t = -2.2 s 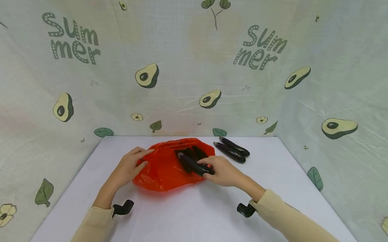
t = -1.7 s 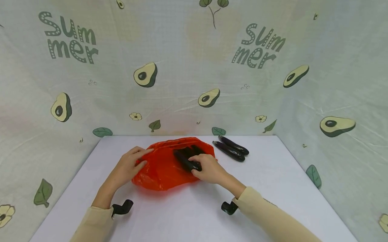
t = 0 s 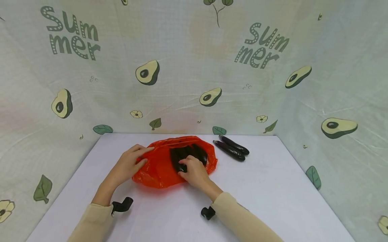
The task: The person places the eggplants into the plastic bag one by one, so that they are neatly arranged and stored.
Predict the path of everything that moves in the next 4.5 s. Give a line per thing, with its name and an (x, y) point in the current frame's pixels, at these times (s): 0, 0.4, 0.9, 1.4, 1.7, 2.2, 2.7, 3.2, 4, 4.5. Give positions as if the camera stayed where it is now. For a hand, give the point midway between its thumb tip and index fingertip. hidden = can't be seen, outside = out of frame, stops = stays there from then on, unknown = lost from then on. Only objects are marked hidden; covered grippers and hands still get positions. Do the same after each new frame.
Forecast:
dark purple eggplant: (230, 151) (230, 151) (230, 151) (230, 151) (230, 151) (230, 150) (229, 151) (229, 151) (233, 151) (240, 150)
right hand: (178, 170) (177, 168) (202, 158) (236, 148) (241, 152) (240, 155) (238, 155) (237, 156) (243, 158) (248, 156)

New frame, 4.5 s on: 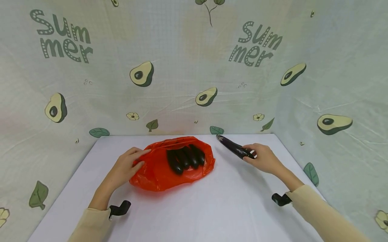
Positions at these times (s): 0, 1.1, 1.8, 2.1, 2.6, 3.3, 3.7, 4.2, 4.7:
dark purple eggplant: (236, 149) (223, 155) (209, 158) (203, 159) (190, 162) (178, 163) (173, 165) (168, 167) (167, 168)
right hand: (246, 155) (233, 161) (217, 165) (211, 167) (198, 169) (182, 169) (175, 170) (170, 174) (170, 176)

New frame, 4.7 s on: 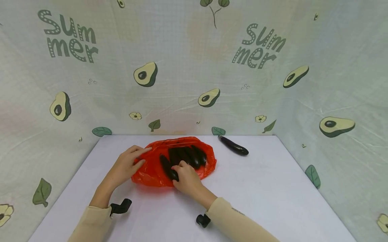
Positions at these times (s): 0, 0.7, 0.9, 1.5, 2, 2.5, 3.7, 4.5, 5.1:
dark purple eggplant: (233, 146) (233, 146) (233, 146) (233, 146) (233, 146) (234, 146) (235, 148) (238, 146) (225, 152)
right hand: (172, 176) (169, 172) (175, 170) (231, 147) (244, 147) (243, 149) (243, 152) (246, 150) (234, 157)

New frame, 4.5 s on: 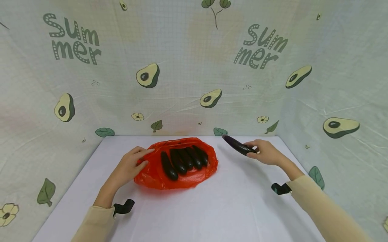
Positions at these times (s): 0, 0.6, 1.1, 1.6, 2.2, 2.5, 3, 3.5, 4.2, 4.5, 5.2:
dark purple eggplant: (239, 147) (226, 152) (209, 160) (197, 162) (182, 167) (176, 170) (170, 173) (167, 176) (165, 177) (165, 177) (162, 174)
right hand: (248, 151) (236, 158) (218, 168) (205, 169) (189, 174) (181, 176) (174, 180) (170, 181) (168, 184) (171, 184) (164, 181)

